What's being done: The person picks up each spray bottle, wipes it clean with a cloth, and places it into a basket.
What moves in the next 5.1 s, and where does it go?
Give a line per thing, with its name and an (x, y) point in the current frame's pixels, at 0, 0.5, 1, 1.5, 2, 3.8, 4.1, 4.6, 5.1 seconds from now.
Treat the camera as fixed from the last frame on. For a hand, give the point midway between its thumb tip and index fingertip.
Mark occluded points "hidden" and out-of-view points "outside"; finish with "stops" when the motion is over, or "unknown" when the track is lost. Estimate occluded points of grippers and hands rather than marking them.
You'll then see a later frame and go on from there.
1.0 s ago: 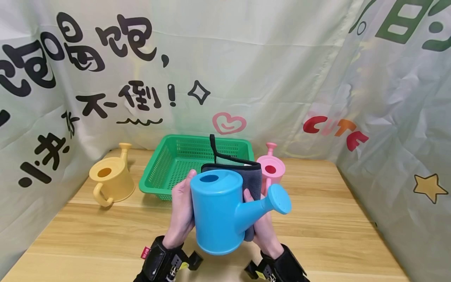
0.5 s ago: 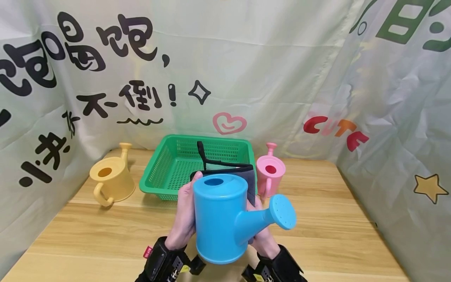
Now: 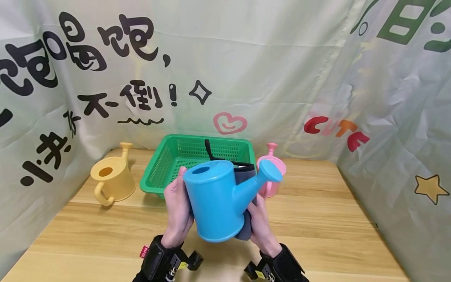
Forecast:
blue watering can: (215, 201) (208, 187) (207, 182) (208, 179) (215, 178) (215, 174) (212, 175) (217, 177) (217, 178)
dark grey cloth: (247, 196) (242, 202) (241, 198) (242, 198) (241, 199) (237, 211) (232, 205) (237, 202) (236, 202)
left hand: (190, 179) (177, 179) (176, 185) (180, 189) (192, 195) (213, 207) (210, 201) (214, 199) (216, 200)
right hand: (244, 190) (243, 187) (244, 187) (244, 190) (247, 190) (234, 204) (228, 206) (234, 200) (234, 201)

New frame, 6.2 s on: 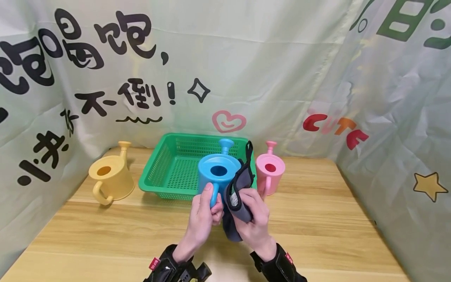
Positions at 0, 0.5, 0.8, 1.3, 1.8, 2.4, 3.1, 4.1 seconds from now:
blue watering can: (218, 178) (218, 178) (218, 178) (217, 178) (221, 181) (221, 181) (229, 187) (239, 195)
dark grey cloth: (237, 199) (242, 198) (237, 195) (237, 195) (248, 194) (246, 195) (262, 188) (272, 179)
left hand: (214, 200) (215, 199) (215, 199) (214, 199) (216, 199) (216, 200) (221, 203) (224, 210)
right hand: (238, 200) (240, 197) (237, 202) (238, 202) (246, 192) (244, 195) (262, 178) (270, 175)

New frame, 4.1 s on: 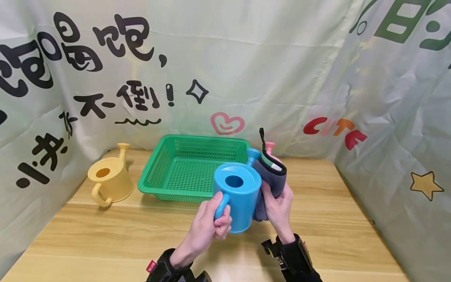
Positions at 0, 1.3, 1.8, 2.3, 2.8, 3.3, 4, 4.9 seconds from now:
blue watering can: (237, 196) (228, 190) (222, 188) (217, 185) (212, 180) (207, 178) (209, 183) (218, 187)
dark grey cloth: (270, 180) (260, 183) (252, 189) (246, 189) (244, 193) (241, 195) (240, 194) (248, 192)
left hand: (223, 211) (216, 204) (212, 202) (210, 200) (207, 194) (194, 192) (189, 191) (193, 195)
right hand: (269, 176) (258, 182) (250, 187) (240, 197) (228, 205) (227, 214) (236, 205) (249, 190)

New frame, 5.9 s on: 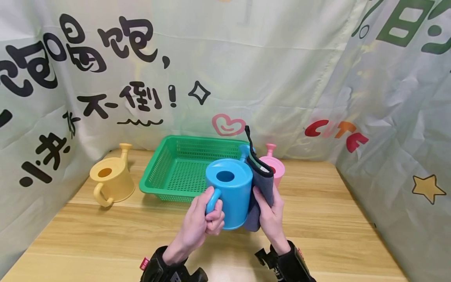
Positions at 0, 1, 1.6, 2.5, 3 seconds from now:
dark grey cloth: (261, 188) (257, 190) (251, 191) (261, 189) (262, 189)
left hand: (214, 204) (217, 205) (214, 203) (214, 211) (217, 223)
right hand: (260, 181) (257, 187) (246, 195) (258, 185) (258, 184)

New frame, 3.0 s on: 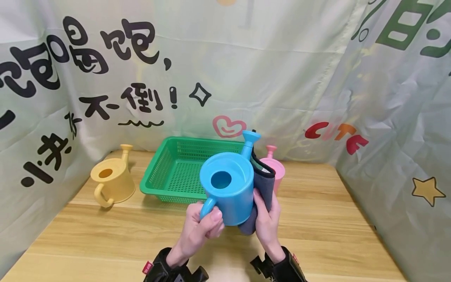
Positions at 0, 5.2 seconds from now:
blue watering can: (228, 188) (235, 214)
left hand: (217, 223) (208, 191)

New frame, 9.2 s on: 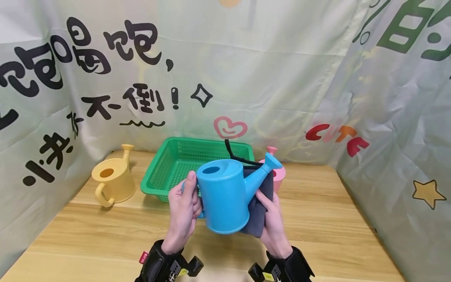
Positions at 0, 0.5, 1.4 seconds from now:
blue watering can: (224, 196) (220, 188) (229, 183)
left hand: (193, 188) (192, 189) (216, 197)

